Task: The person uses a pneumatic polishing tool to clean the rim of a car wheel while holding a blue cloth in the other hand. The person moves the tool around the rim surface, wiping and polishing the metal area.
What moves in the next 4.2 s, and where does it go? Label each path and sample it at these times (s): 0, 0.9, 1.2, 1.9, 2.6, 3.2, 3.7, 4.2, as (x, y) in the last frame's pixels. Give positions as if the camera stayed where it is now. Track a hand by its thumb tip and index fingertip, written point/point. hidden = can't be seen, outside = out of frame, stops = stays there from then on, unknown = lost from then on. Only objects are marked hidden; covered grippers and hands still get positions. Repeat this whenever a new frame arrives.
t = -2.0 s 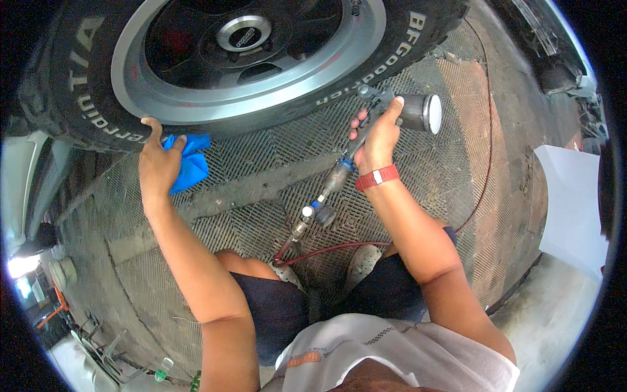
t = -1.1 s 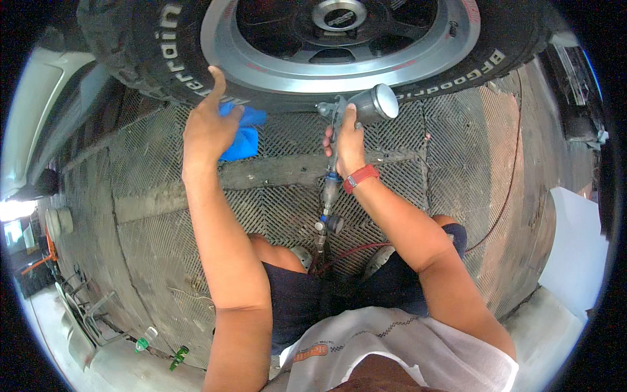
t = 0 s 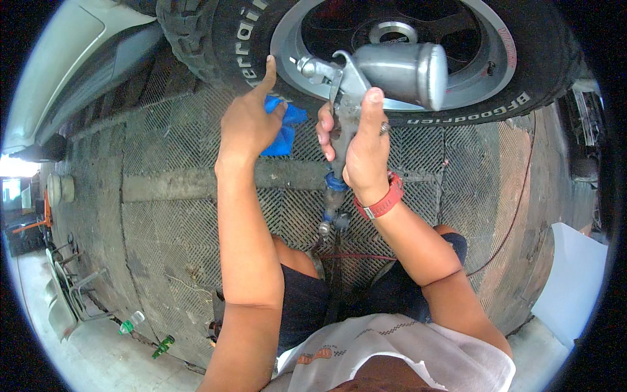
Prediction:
metal pneumatic spray gun: (351, 94) (486, 94) (536, 125) (515, 138) (452, 144) (394, 132) (348, 119) (342, 96)
left hand: (280, 107)/(273, 58) (287, 111)/(273, 56) (293, 108)/(273, 54) (287, 106)/(262, 52) (289, 101)/(264, 49) (287, 107)/(271, 53) (282, 110)/(273, 55) (279, 114)/(275, 71)
right hand: (379, 86)/(328, 118) (532, 126)/(448, 61) (567, 154)/(515, 99) (533, 148)/(502, 129) (467, 142)/(443, 140) (408, 126)/(383, 134) (362, 109)/(337, 132) (369, 84)/(316, 101)

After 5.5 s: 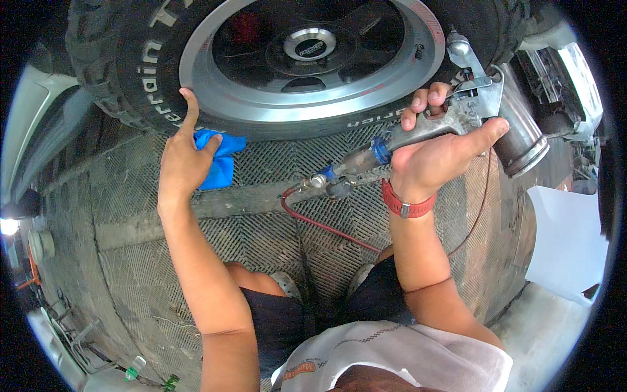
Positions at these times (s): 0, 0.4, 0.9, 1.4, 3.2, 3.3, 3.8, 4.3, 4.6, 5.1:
metal pneumatic spray gun: (472, 108) (460, 124) (398, 132) (420, 119) (290, 119) (299, 119) (339, 149) (385, 159) (392, 154) (372, 151)
blue cloth: (219, 159) (227, 158) (230, 156) (229, 158) (224, 160) (225, 157) (243, 130) (257, 158) (268, 160) (134, 122)
left hand: (215, 138)/(190, 85) (220, 136)/(187, 83) (221, 132)/(184, 82) (222, 133)/(186, 82) (220, 139)/(193, 85) (222, 138)/(195, 83) (236, 114)/(206, 65) (261, 132)/(243, 91) (265, 130)/(263, 95) (183, 101)/(184, 68)
right hand: (508, 128)/(458, 76) (483, 136)/(446, 110) (417, 128)/(387, 128) (440, 121)/(406, 114) (307, 100)/(276, 121) (315, 103)/(285, 123) (359, 139)/(320, 154) (402, 152)/(367, 175) (409, 152)/(369, 166) (392, 147)/(347, 157)

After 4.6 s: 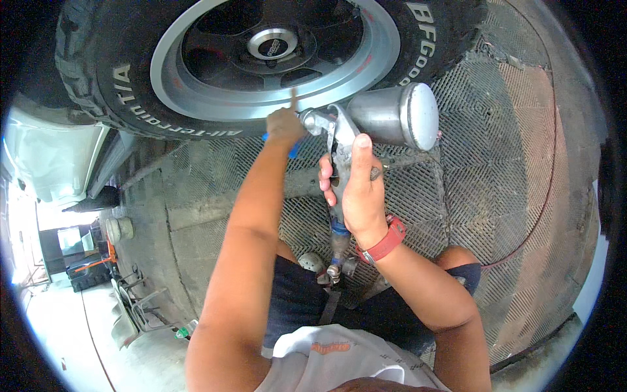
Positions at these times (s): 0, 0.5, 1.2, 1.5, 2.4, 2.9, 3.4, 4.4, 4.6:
metal pneumatic spray gun: (345, 139) (324, 139) (316, 136) (323, 136) (357, 134) (291, 150) (308, 133) (431, 123) (400, 129)
blue cloth: (294, 150) (166, 139) (170, 143) (172, 142) (243, 155) (231, 156) (210, 103) (293, 88) (252, 76)
left hand: (287, 123)/(279, 92) (200, 116)/(195, 90) (204, 125)/(202, 88) (202, 118)/(196, 88) (243, 128)/(232, 93) (235, 131)/(224, 96) (206, 77)/(183, 68) (306, 33)/outside (234, 44)/outside
right hand: (361, 134)/(323, 155) (340, 132)/(304, 148) (332, 130)/(299, 154) (338, 128)/(311, 161) (373, 126)/(338, 151) (304, 139)/(282, 174) (330, 118)/(283, 146) (484, 107)/(414, 128) (446, 103)/(359, 126)

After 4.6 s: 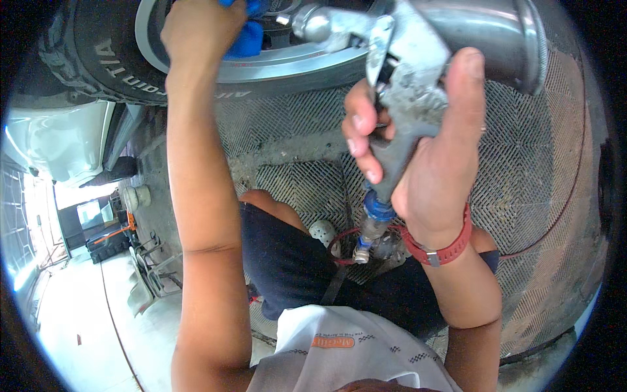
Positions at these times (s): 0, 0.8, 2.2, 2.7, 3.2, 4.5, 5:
metal pneumatic spray gun: (416, 83) (334, 104) (333, 99) (336, 90) (373, 88) (340, 100) (349, 98)
blue cloth: (247, 33) (275, 98) (223, 105) (235, 125) (317, 96) (192, 136) (253, 126)
left hand: (224, 3)/outside (271, 81)/(242, 57) (254, 86)/(242, 63) (239, 94)/(225, 58) (317, 77)/(291, 48) (218, 118)/(221, 73) (248, 112)/(207, 86)
right hand: (477, 53)/(362, 78) (357, 76)/(304, 113) (348, 83)/(316, 115) (346, 78)/(320, 106) (391, 73)/(358, 90) (356, 84)/(323, 110) (360, 85)/(329, 109)

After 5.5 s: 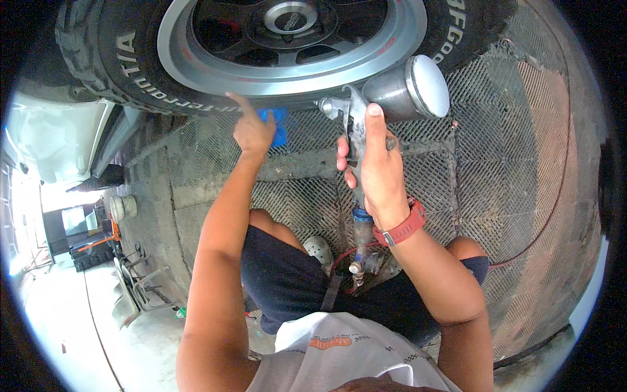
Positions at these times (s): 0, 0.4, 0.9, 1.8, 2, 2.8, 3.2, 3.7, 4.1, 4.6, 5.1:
metal pneumatic spray gun: (358, 118) (349, 125) (360, 122) (357, 120) (358, 121) (359, 118) (367, 119) (374, 116) (389, 113) (407, 114) (461, 106)
blue cloth: (276, 128) (295, 143) (276, 151) (233, 132) (232, 130) (288, 149) (307, 143) (344, 140) (313, 142) (352, 128) (416, 109)
left hand: (270, 117)/(226, 95) (294, 126)/(266, 95) (276, 123)/(260, 86) (259, 119)/(258, 88) (262, 114)/(256, 86) (290, 122)/(286, 86) (311, 121)/(301, 84) (349, 123)/(339, 79) (316, 123)/(301, 82) (356, 111)/(333, 72) (416, 102)/(393, 44)
right hand: (370, 108)/(338, 128) (362, 114)/(332, 139) (375, 108)/(342, 134) (372, 108)/(337, 132) (373, 109)/(338, 133) (371, 106)/(345, 139) (380, 105)/(350, 130) (387, 105)/(359, 127) (403, 102)/(371, 120) (424, 104)/(387, 118) (484, 96)/(441, 95)

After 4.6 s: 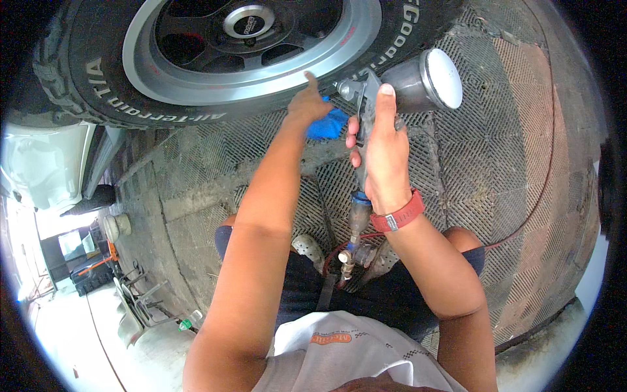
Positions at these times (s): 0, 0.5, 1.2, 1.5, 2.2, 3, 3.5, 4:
metal pneumatic spray gun: (370, 100) (425, 84) (420, 80) (418, 79) (298, 142) (284, 139) (312, 127) (338, 110)
blue cloth: (327, 122) (387, 96) (382, 70) (377, 58) (195, 114) (163, 145) (165, 147) (232, 158)
left hand: (329, 106)/(303, 70) (386, 88)/(357, 34) (388, 74)/(363, 54) (385, 32)/(349, 0) (187, 98)/(155, 82) (152, 98)/(150, 49) (160, 107)/(156, 59) (227, 135)/(219, 96)
right hand: (386, 87)/(351, 106) (449, 70)/(403, 76) (445, 65)/(397, 73) (457, 64)/(392, 64) (327, 114)/(256, 128) (298, 117)/(266, 161) (332, 104)/(296, 153) (360, 87)/(313, 115)

